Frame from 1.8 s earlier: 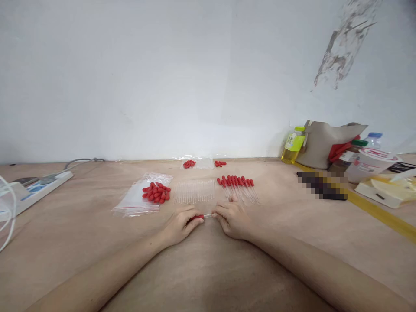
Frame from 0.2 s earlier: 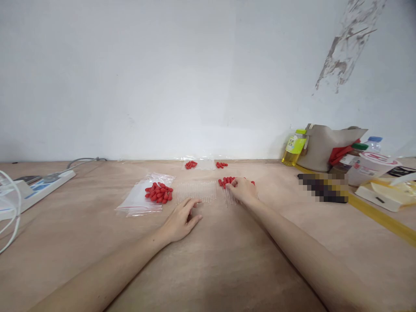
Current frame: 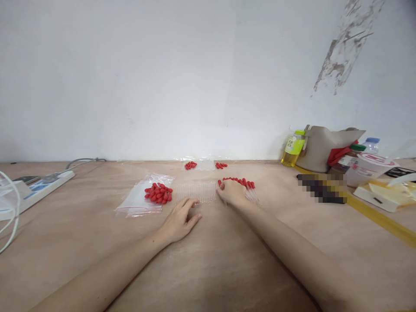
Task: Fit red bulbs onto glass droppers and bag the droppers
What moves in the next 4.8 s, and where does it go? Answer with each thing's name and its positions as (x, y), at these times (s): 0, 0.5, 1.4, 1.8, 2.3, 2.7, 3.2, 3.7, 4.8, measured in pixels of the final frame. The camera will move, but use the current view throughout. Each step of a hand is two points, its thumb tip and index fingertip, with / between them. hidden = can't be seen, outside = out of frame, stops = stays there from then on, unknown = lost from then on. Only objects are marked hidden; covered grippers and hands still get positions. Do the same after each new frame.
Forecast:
red rubber bulb: hidden hidden (157, 185) (200, 211) (201, 211) (203, 210) (204, 218) (203, 221) (222, 182)
clear glass dropper tube: hidden (214, 194) (228, 192) (228, 196) (218, 210) (216, 211) (214, 218) (214, 219) (226, 196)
left hand: (199, 214)/(201, 204) (184, 195)/(182, 196) (161, 182)/(158, 185) (194, 210)/(195, 211) (203, 213)/(204, 214) (204, 212)/(205, 213) (206, 219)/(209, 222) (208, 221)/(209, 225) (199, 217)/(189, 224)
right hand: (219, 188)/(222, 189) (216, 189)/(217, 188) (232, 199)/(233, 201) (233, 203)/(227, 196) (225, 211)/(223, 213) (223, 213)/(221, 215) (221, 217)/(219, 222) (218, 218)/(220, 226) (223, 185)/(226, 189)

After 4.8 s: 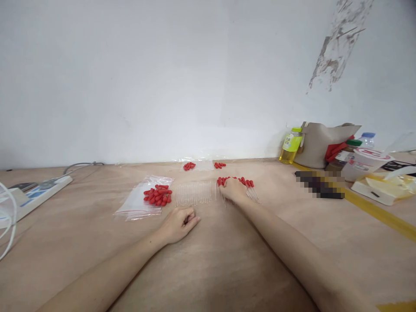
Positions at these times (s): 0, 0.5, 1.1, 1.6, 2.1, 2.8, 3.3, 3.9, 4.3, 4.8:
red rubber bulb: hidden hidden (162, 183) (167, 180) (194, 208) (198, 211) (201, 218) (198, 222) (197, 219) (215, 181)
clear glass dropper tube: hidden (214, 194) (224, 193) (221, 203) (210, 207) (210, 210) (211, 216) (210, 220) (209, 218) (220, 193)
left hand: (198, 217)/(188, 225) (197, 217)/(196, 219) (165, 183)/(166, 183) (169, 179)/(168, 181) (193, 211)/(194, 209) (201, 214)/(204, 213) (204, 219)/(207, 223) (206, 222)/(207, 226) (205, 221)/(206, 220) (197, 218)/(189, 224)
right hand: (222, 184)/(225, 189) (217, 189)/(218, 188) (226, 196)/(222, 193) (231, 205)/(225, 204) (222, 211)/(214, 208) (219, 212)/(215, 214) (219, 215)/(217, 218) (217, 219)/(217, 225) (213, 222)/(214, 225) (220, 187)/(222, 192)

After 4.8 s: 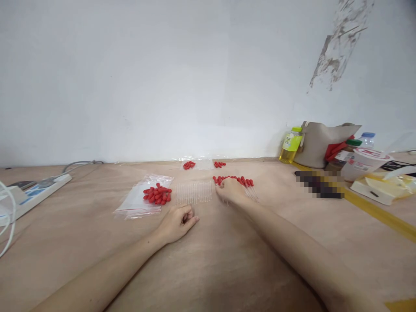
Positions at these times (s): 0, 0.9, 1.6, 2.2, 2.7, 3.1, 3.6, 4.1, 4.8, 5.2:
clear glass dropper tube: (220, 192) hidden (212, 195) (212, 195) (212, 195) (212, 195) (212, 195) hidden hidden hidden
red rubber bulb: hidden hidden (158, 189) (199, 213) (201, 210) (202, 214) (201, 219) (210, 199) (216, 181) hidden
clear glass dropper tube: hidden (208, 193) (225, 197) (218, 208) (214, 211) (213, 214) (213, 218) (221, 204) (220, 194) hidden
left hand: (197, 217)/(189, 223) (198, 217)/(189, 225) (162, 188)/(161, 188) (202, 217)/(203, 210) (203, 212)/(205, 212) (205, 215)/(207, 217) (208, 221)/(208, 224) (200, 213)/(200, 201) (200, 216)/(200, 216) (200, 216)/(200, 216)
right hand: (220, 187)/(222, 191) (210, 189)/(213, 187) (230, 202)/(223, 197) (225, 209)/(223, 211) (221, 213)/(219, 215) (220, 214)/(216, 217) (219, 218)/(218, 223) (223, 204)/(225, 210) (216, 185)/(221, 188) (210, 189)/(212, 187)

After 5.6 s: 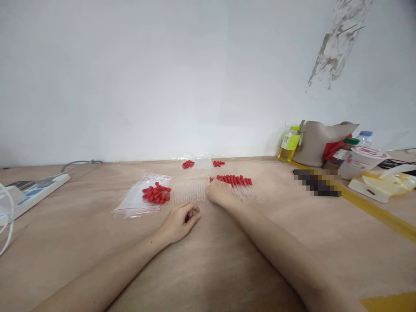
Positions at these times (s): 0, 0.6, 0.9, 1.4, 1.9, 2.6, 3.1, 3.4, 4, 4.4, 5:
red rubber bulb: hidden (156, 185) (155, 181) (194, 203) (198, 208) (198, 217) (198, 219) (198, 220) (220, 177) (214, 180) hidden
clear glass dropper tube: (207, 192) (220, 202) (223, 199) (216, 206) (210, 206) (209, 214) (210, 218) (209, 219) (226, 190) (217, 193) hidden
left hand: (199, 215)/(200, 214) (160, 181)/(151, 185) (159, 173)/(153, 179) (196, 204)/(193, 205) (198, 210)/(199, 204) (203, 217)/(205, 221) (205, 220)/(206, 222) (205, 221)/(206, 221) (197, 215)/(193, 219) (198, 218)/(189, 222) (190, 204)/(185, 209)
right hand: (211, 186)/(213, 186) (231, 203)/(225, 202) (232, 202)/(226, 201) (224, 206)/(219, 205) (220, 208)/(212, 207) (222, 212)/(211, 212) (217, 217)/(214, 223) (215, 218)/(213, 225) (224, 187)/(227, 195) (215, 185)/(219, 186) (206, 188)/(211, 188)

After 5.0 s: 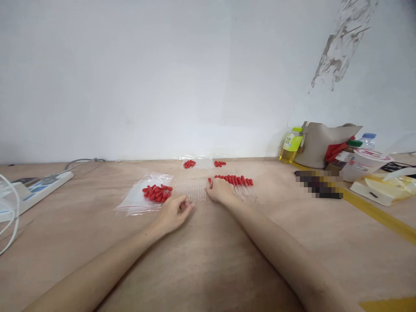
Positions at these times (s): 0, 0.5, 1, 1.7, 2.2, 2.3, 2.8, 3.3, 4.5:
red rubber bulb: hidden (165, 183) (164, 177) (196, 205) (199, 205) (200, 206) (202, 213) (201, 213) (214, 181)
clear glass dropper tube: hidden (205, 191) (216, 183) (214, 204) (211, 206) (212, 207) (211, 212) (212, 214) (217, 193)
left hand: (191, 203)/(186, 209) (172, 188)/(169, 186) (176, 180)/(172, 181) (202, 208)/(198, 206) (203, 208)/(204, 206) (204, 210)/(205, 209) (205, 214)/(207, 216) (207, 215)/(210, 215) (202, 214)/(204, 215)
right hand: (207, 188)/(212, 187) (207, 189)/(209, 186) (215, 183)/(217, 187) (221, 207)/(219, 209) (219, 210)/(217, 211) (219, 210)/(217, 212) (219, 211)/(217, 214) (216, 213)/(217, 219) (212, 186)/(216, 191)

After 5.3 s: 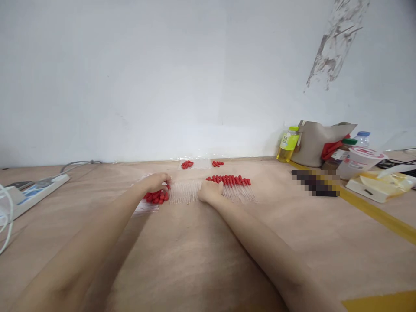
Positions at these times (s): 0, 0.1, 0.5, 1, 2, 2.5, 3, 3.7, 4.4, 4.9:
red rubber bulb: (168, 185) (167, 182) (191, 202) (195, 204) (196, 217) (198, 215) (214, 176) (209, 180) hidden hidden
clear glass dropper tube: (201, 192) (201, 192) (216, 196) (209, 205) (209, 216) (208, 215) (219, 188) (211, 193) hidden hidden
clear glass dropper tube: hidden hidden hidden hidden hidden hidden hidden (199, 192) (199, 188) (219, 197)
left hand: (168, 188)/(169, 188) (170, 184)/(169, 184) (194, 205)/(193, 202) (197, 207)/(199, 202) (202, 219)/(203, 219) (201, 217)/(204, 217) (195, 213)/(195, 212) (196, 212)/(195, 215) (172, 197)/(173, 195) (168, 194)/(175, 191)
right hand: (201, 192)/(203, 191) (202, 190)/(205, 191) (224, 201)/(217, 194) (218, 207)/(216, 209) (216, 214)/(220, 220) (212, 215)/(216, 221) (219, 186)/(221, 194) (206, 189)/(210, 190) (202, 188)/(202, 189) (223, 199)/(224, 202)

